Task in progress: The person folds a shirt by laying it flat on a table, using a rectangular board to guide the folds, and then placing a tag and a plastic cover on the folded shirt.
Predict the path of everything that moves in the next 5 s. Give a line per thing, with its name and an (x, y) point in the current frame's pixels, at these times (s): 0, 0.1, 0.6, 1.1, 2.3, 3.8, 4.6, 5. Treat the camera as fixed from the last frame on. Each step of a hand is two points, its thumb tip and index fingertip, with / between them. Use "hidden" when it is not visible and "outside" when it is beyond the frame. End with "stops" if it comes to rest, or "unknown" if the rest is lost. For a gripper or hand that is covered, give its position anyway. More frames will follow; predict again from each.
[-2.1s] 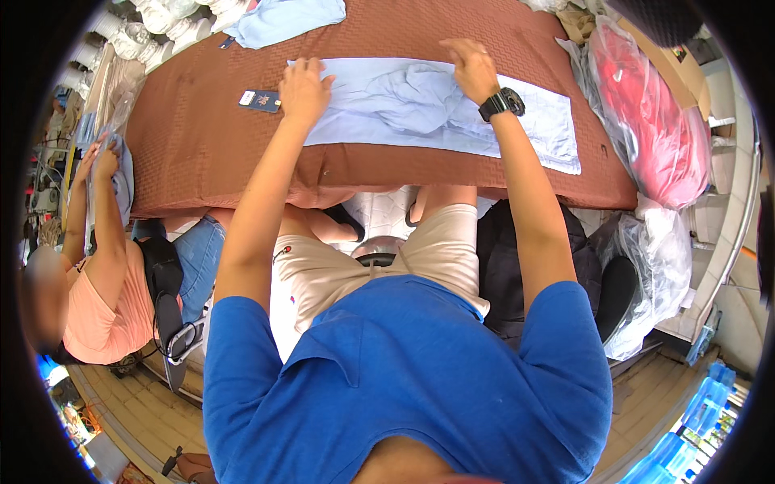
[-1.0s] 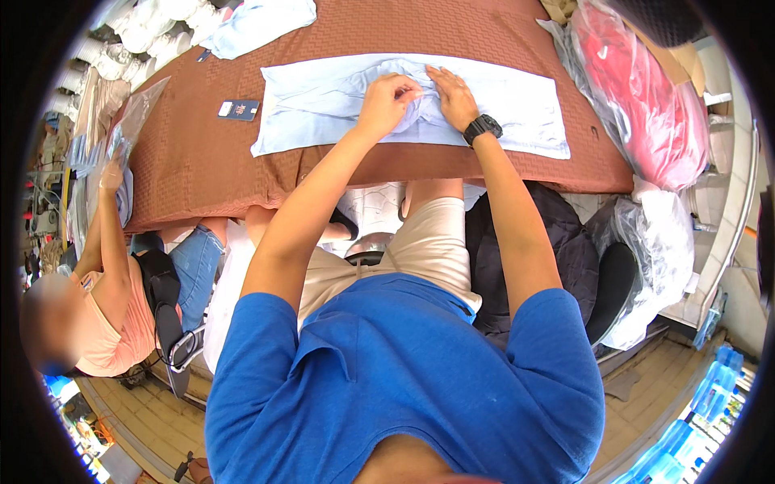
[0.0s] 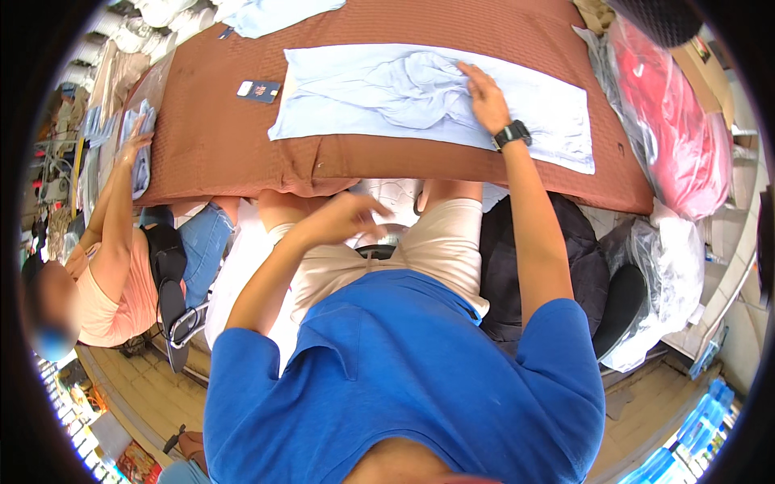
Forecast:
left hand: (378, 213)/(380, 204) (323, 166)/(320, 157) (284, 118)/(280, 119) (286, 87)/(277, 82) (287, 82)/(295, 83) (293, 88)/(290, 88) (305, 61)/(301, 65) (334, 63)/(333, 40)
right hand: (471, 80)/(461, 64) (470, 72)/(465, 54) (416, 92)/(425, 65) (426, 78)/(437, 52) unknown

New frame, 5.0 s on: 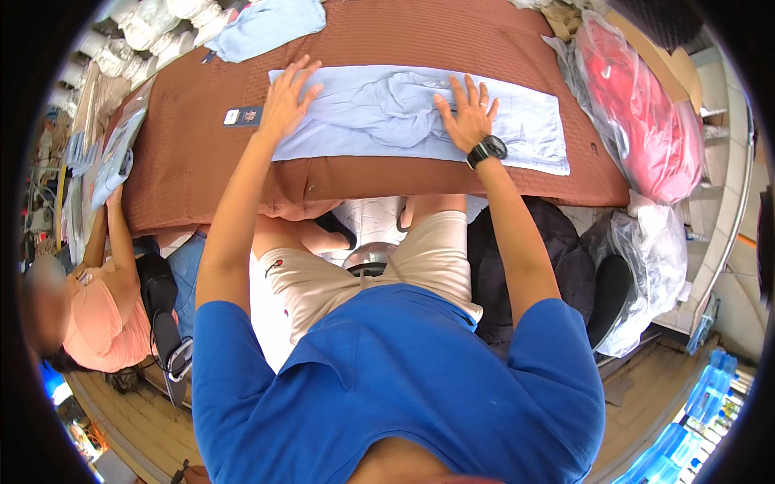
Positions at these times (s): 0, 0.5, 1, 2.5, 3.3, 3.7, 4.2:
light blue shirt: (417, 113) (417, 113) (424, 115) (409, 112) (396, 113) (375, 112) (347, 108)
left hand: (318, 87)/(316, 64) (442, 111)/(448, 83) (506, 138)/(515, 113) (495, 112)/(502, 89) (513, 104)/(487, 101) (456, 61)/(449, 68) (310, 92)/(318, 92)
right hand: (437, 102)/(457, 79) (494, 110)/(507, 93) (537, 133)/(559, 140) (509, 118)/(516, 99) (500, 116)/(504, 107) (504, 82)/(495, 75) (405, 88)/(409, 69)

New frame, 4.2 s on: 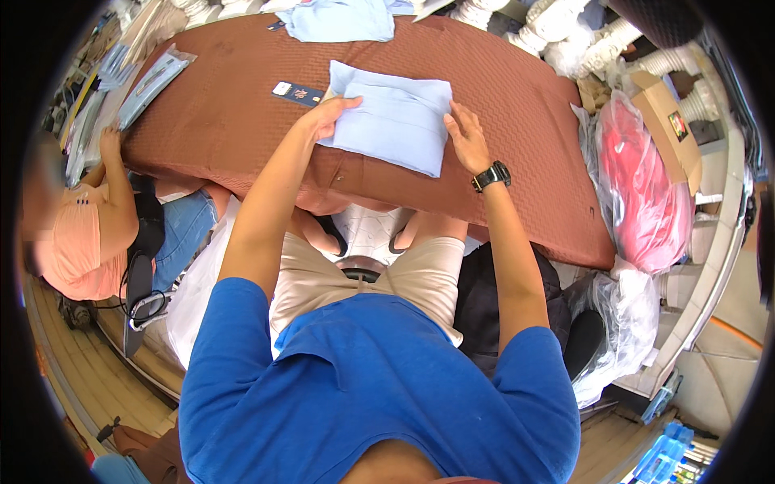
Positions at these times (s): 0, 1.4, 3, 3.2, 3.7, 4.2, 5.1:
light blue shirt: (387, 119) (373, 113) (364, 112) (373, 113) (361, 114) (375, 86) (445, 145)
navy and white hang tag: (297, 93) (297, 93) (297, 93) (297, 93) (297, 93) (322, 61) (478, 177)
left hand: (363, 92)/(367, 95) (328, 105)/(318, 76) (417, 135)/(410, 120) (361, 115)/(339, 100) (306, 124)/(292, 128) (316, 79)/(310, 72) (390, 158)/(394, 154)
right hand: (450, 116)/(455, 101) (433, 128)/(438, 119) (426, 105)/(426, 107) (439, 96)/(441, 95) (339, 75)/(348, 60) (376, 38)/(381, 30) (488, 170)/(485, 157)

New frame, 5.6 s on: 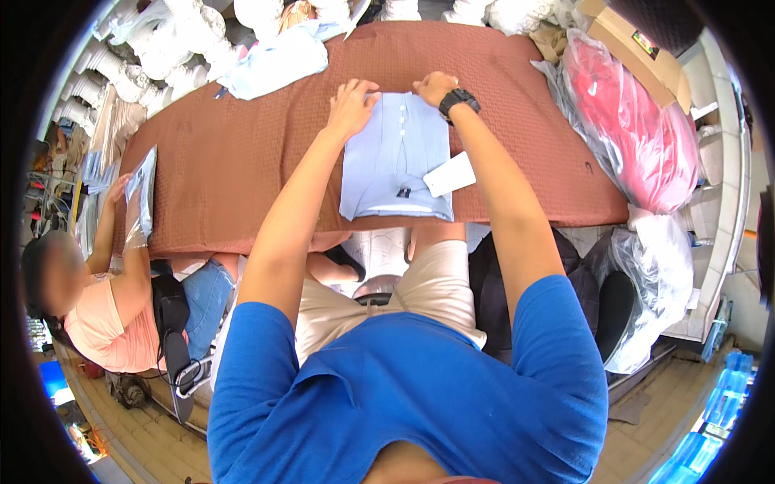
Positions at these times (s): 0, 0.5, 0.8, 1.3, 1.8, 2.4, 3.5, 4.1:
navy and white hang tag: (451, 175) (451, 175) (451, 175) (451, 175) (451, 175) (433, 174) (385, 146) (387, 144)
left hand: (382, 95)/(377, 89) (386, 103)/(378, 103) (386, 108)/(378, 100) (364, 110)/(356, 88) (382, 146)/(383, 115) (390, 213)/(382, 171) (334, 207)/(335, 199) (344, 115)/(342, 106)
right hand: (416, 85)/(428, 84) (420, 99)/(431, 95) (402, 100)/(404, 99) (398, 112)/(403, 88) (431, 145)/(431, 117) (443, 152)/(438, 149) (447, 205)/(453, 198) (408, 120)/(416, 100)

